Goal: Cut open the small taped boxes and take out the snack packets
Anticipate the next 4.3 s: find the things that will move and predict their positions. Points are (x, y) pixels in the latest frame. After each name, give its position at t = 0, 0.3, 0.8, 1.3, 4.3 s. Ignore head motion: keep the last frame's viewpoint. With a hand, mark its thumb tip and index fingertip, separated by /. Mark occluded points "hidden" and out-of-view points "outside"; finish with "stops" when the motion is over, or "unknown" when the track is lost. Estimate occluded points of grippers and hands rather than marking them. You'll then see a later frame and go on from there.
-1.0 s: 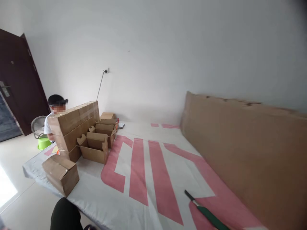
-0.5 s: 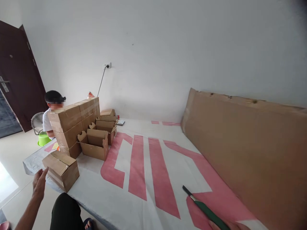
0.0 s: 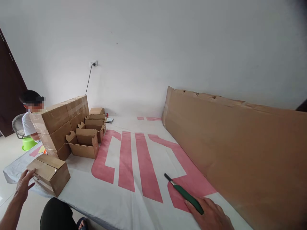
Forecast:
small taped cardboard box: (55, 176) (58, 177) (77, 179) (82, 178) (99, 182)

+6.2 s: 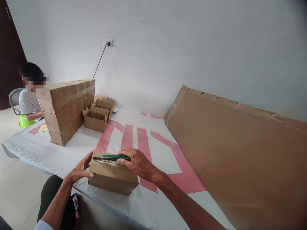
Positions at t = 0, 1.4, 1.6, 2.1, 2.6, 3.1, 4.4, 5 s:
small taped cardboard box: (113, 174) (116, 182) (111, 175) (112, 172) (112, 170) (114, 170) (113, 172) (114, 175)
green utility knife: (113, 157) hidden (112, 157) (130, 157) (160, 160) (165, 186) hidden (170, 196)
left hand: (92, 175)/(97, 150) (94, 178)/(98, 156) (93, 171)/(97, 152) (92, 166)/(96, 149) (92, 164)/(96, 148) (92, 163)/(94, 149) (99, 159)/(102, 151) (95, 191)/(97, 150)

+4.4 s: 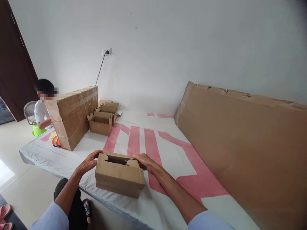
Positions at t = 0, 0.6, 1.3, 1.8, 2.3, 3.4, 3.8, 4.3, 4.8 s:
green and clear snack packet: hidden (119, 170) (119, 170) (119, 170) (119, 170) (123, 169) (124, 168) (124, 168) (115, 149)
left hand: (105, 162)/(107, 154) (103, 193)/(103, 153) (104, 183)/(108, 160) (103, 180)/(95, 158) (98, 172)/(97, 162) (113, 171)/(119, 166) (115, 175)/(120, 168) (113, 171)/(117, 171) (110, 156)/(110, 148)

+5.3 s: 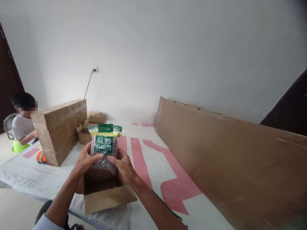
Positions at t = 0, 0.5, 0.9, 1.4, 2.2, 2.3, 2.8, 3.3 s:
green and clear snack packet: (105, 148) (101, 138) (106, 141) (108, 142) (91, 149) (90, 149) (84, 142) (86, 141)
left hand: (104, 155)/(100, 145) (99, 148)/(100, 143) (103, 150)/(104, 145) (105, 149)/(106, 146) unknown
right hand: (107, 156)/(108, 148) (106, 141)/(106, 141) (110, 145)/(110, 145) (111, 144)/(112, 145) (96, 150)/(95, 148) (94, 149)/(94, 147) (87, 142)/(88, 140) (96, 148)/(95, 146)

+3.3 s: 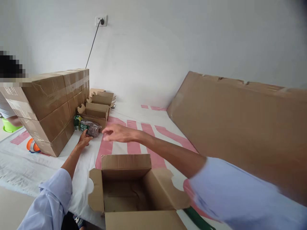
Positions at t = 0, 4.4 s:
small taped cardboard box: (134, 195) (89, 118)
left hand: (94, 137)/(88, 130) (100, 127)/(84, 123)

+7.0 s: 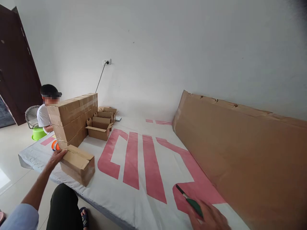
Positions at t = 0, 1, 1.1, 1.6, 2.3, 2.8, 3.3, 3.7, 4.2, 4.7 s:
green utility knife: (190, 201) (199, 207) (197, 204) (131, 167) (113, 166) (109, 164) (107, 162) (111, 162) (113, 162) (122, 163)
small taped cardboard box: (78, 165) (115, 182) (116, 182) (116, 183) (115, 184) (115, 184) (115, 183) (116, 183) (116, 183) (120, 183)
left hand: (69, 150)/(67, 155) (98, 169)/(98, 159) (99, 170)/(99, 159) (96, 173)/(98, 164) (95, 174)/(98, 164) (93, 173)/(97, 164) (93, 173)/(97, 166) (94, 173)/(98, 166) (94, 174)/(96, 167) (97, 175)/(99, 169)
right hand: (185, 203)/(185, 195) (206, 219)/(203, 216) (206, 215)/(202, 213) (138, 169)/(135, 170) (119, 167)/(118, 171) (116, 165)/(114, 169) (115, 161)/(116, 169) (118, 161)/(118, 169) (121, 161)/(120, 168) (129, 162)/(127, 168)

